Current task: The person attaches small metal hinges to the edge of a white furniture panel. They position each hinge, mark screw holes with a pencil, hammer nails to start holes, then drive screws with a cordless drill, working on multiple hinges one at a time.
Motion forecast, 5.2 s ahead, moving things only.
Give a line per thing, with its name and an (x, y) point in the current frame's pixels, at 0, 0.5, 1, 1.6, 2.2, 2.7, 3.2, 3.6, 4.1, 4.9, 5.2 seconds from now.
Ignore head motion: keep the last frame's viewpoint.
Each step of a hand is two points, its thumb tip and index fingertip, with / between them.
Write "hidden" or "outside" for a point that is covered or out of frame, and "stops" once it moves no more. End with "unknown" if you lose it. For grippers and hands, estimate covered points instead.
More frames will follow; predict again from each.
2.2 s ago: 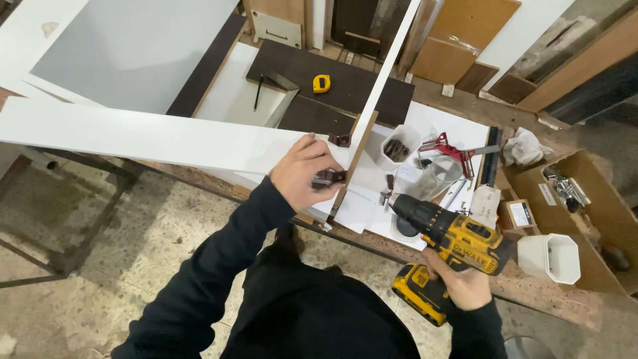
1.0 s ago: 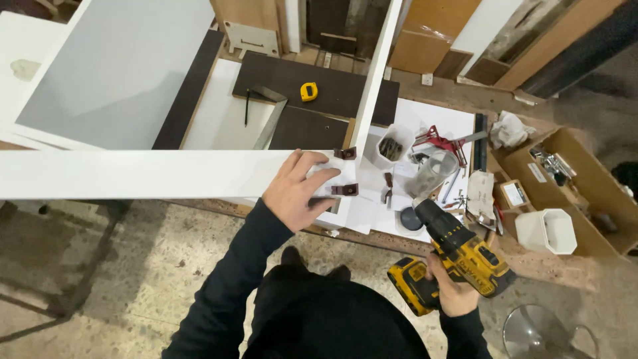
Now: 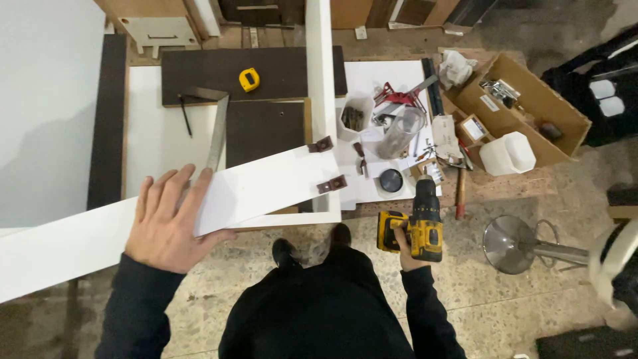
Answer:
yellow and black cordless drill: (421, 229) (453, 203) (478, 177) (466, 164) (479, 160) (510, 169) (505, 166) (493, 170) stops
long narrow white panel: (150, 219) (186, 207) stops
small dark brown hinge: (359, 150) (359, 150) (359, 150) (359, 150) (359, 150) (344, 133) (343, 133) (368, 176) (386, 204) (91, 312) outside
small dark brown hinge: (363, 168) (363, 168) (363, 168) (360, 157) (345, 150) (350, 160) (356, 171) (361, 182) (374, 214) (44, 337) outside
blue ballpoint pen: (417, 143) (417, 143) (417, 143) (417, 143) (417, 143) (417, 143) (417, 143) (417, 143) (375, 160) (187, 236) (37, 265)
left hand: (235, 238)/(203, 173) (254, 238)/(221, 164) (418, 253)/(405, 227) (361, 160)/(355, 155) (347, 149)/(341, 149) (347, 131)/(335, 132) (345, 133)/(338, 133) (375, 174)/(369, 175) (393, 206)/(386, 200) (67, 336)/(69, 313) outside
right hand: (397, 230)/(403, 226) (428, 204)/(437, 198) (454, 180)/(460, 178) (453, 161)/(460, 154) (506, 179)/(517, 173) (536, 209)/(552, 207) (479, 173)/(493, 171) (457, 197)/(465, 198) (400, 134)/(417, 136) (133, 293)/(161, 288) outside/(1, 322)

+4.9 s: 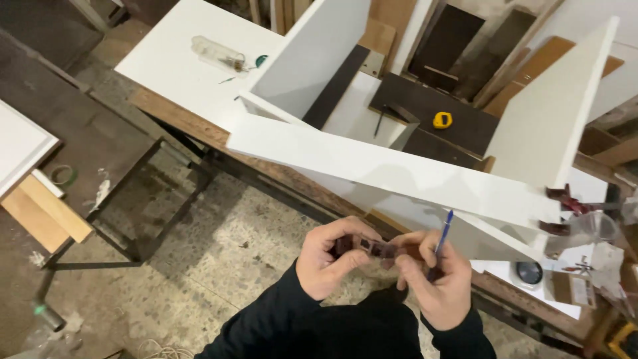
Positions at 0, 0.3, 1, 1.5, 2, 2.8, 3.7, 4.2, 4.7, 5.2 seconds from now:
long narrow white panel: (389, 175) (389, 175) (387, 192) (368, 187) (360, 175) (328, 125) (410, 159) (596, 74) (461, 105) (427, 180)
small dark brown hinge: (379, 248) (279, 219) (251, 119) (310, 125) (312, 120) (313, 168) (333, 117) (537, 163) (501, 177) (462, 200)
small dark brown hinge: (344, 244) (288, 198) (211, 134) (203, 103) (211, 90) hidden (318, 107) (501, 144) (468, 193) (434, 214)
blue ballpoint pen: (443, 237) (323, 190) (279, 113) (322, 135) (329, 131) (337, 199) (391, 149) (564, 125) (550, 257) (560, 189)
left hand: (371, 255)/(375, 240) (252, 224)/(256, 200) (237, 136)/(242, 132) (226, 109)/(234, 108) (235, 100)/(244, 96) (255, 123)/(286, 101) (331, 116)/(328, 110) (524, 184)/(536, 164) (503, 190)/(497, 173) (457, 206)/(454, 198)
right hand: (405, 254)/(429, 265) (295, 211)/(317, 216) (260, 120)/(274, 130) (315, 130)/(318, 135) (318, 124)/(321, 133) (317, 182)/(316, 193) (423, 148)/(426, 134) (616, 79)/(636, 41) (511, 269)/(563, 258) (546, 221)/(578, 191)

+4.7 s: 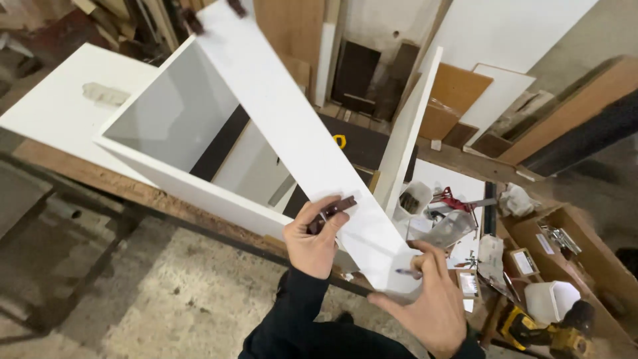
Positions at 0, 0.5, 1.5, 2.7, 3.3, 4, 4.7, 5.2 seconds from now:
long narrow white panel: (304, 145) (288, 216) (279, 215) stops
small dark brown hinge: (340, 205) (325, 229) (384, 236) (433, 213) (400, 211) stops
small dark brown hinge: (317, 223) (301, 247) (354, 236) (377, 217) (408, 213) (433, 233) (428, 228) (433, 235)
blue ballpoint pen: (409, 272) (417, 208) (423, 247) (440, 212) (458, 253) (497, 254) (483, 276) (458, 248)
left hand: (347, 217)/(340, 202) (325, 236)/(325, 228) (385, 248)/(385, 225) (400, 223)/(397, 213) (405, 212)/(431, 198) (432, 238)/(442, 218) (431, 237)/(435, 224) (419, 244)/(424, 239)
right hand: (374, 291)/(416, 272) (407, 238)/(422, 207) (395, 246)/(400, 257) (436, 223)/(439, 212) (430, 242)/(443, 225) (454, 247)/(446, 248) (446, 260)/(446, 254) (435, 245)/(440, 227)

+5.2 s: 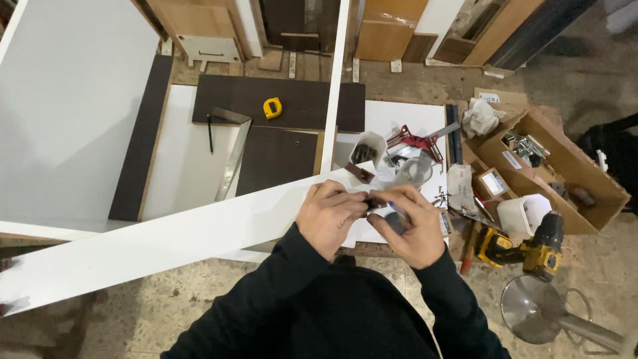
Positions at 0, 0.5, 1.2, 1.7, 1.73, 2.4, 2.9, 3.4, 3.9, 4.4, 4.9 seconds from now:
long narrow white panel: (189, 237) (189, 237) (173, 235) (162, 236) (161, 236) (169, 231) (173, 227) stops
small dark brown hinge: (372, 202) (364, 200) (344, 218) (333, 225) (333, 226) (338, 224) stops
blue ballpoint pen: (400, 212) (388, 198) (379, 226) (370, 239) (371, 240) (375, 233) (373, 226) (374, 222) (379, 217) (374, 220) (376, 221)
left hand: (359, 217)/(364, 209) (356, 218)/(363, 202) (328, 238)/(338, 220) (319, 248)/(325, 229) (320, 248)/(326, 230) (325, 247)/(329, 225) (328, 237)/(329, 225) (331, 237)/(331, 228) (331, 238)/(332, 227) stops
right hand: (375, 214)/(377, 193) (377, 205)/(379, 185) (349, 230)/(358, 197) (346, 240)/(350, 209) (346, 240)/(349, 211) (350, 236)/(345, 214) (346, 231)/(344, 211) (346, 230)/(345, 211) (354, 233)/(353, 202) (346, 231)/(347, 214) (347, 231)/(348, 217)

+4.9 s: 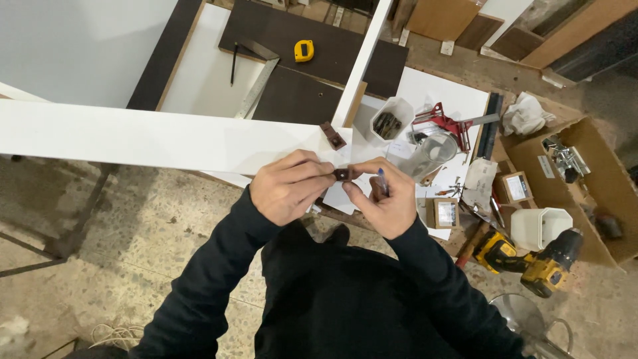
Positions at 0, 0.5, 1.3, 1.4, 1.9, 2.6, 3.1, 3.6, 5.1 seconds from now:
blue ballpoint pen: (382, 182) (386, 182) (436, 153) (426, 157) (379, 165) (369, 162) (366, 163) stops
left hand: (324, 187)/(332, 176) (323, 189)/(333, 176) (321, 192)/(333, 177) (320, 192)/(334, 177) (318, 194)/(333, 178) stops
right hand: (348, 186)/(353, 171) (349, 185)/(353, 170) (439, 178)/(438, 159) (421, 187)/(417, 153) (360, 172)/(361, 163) (352, 169)/(355, 161) (351, 172)/(352, 166) (349, 174)/(349, 165) (351, 174)/(347, 169)

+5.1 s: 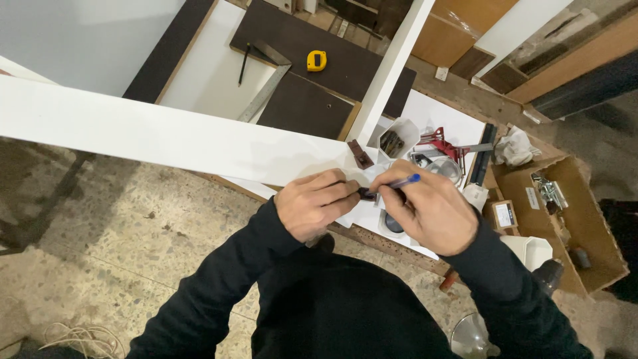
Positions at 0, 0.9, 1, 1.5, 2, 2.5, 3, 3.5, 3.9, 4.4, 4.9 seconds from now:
small dark brown hinge: (360, 154) (360, 154) (360, 154) (360, 154) (371, 157) (373, 156) (376, 157) (374, 158) stops
small dark brown hinge: (366, 193) (314, 174) (294, 164) stops
blue ballpoint pen: (395, 184) (441, 180) (428, 175) (400, 161) (401, 155) (411, 155) (426, 157) (422, 154) (420, 151) stops
left hand: (339, 210)/(357, 194) (308, 192)/(305, 177) (293, 184)/(287, 169) (327, 180)/(328, 163) (361, 180)/(364, 161) (361, 170)/(367, 154) (362, 167)/(373, 157) (362, 166)/(373, 157) (362, 173)/(374, 156) (354, 174)/(367, 156) (352, 173)/(367, 157)
right hand: (382, 193)/(378, 187) (413, 181)/(421, 172) (400, 183)/(408, 165) (363, 182)/(386, 159) (379, 172)/(388, 148) (380, 169)/(401, 159) (391, 165)/(418, 166) (385, 164)/(413, 165) (386, 163)/(411, 165) (379, 164)/(402, 163) (379, 165)/(410, 165)

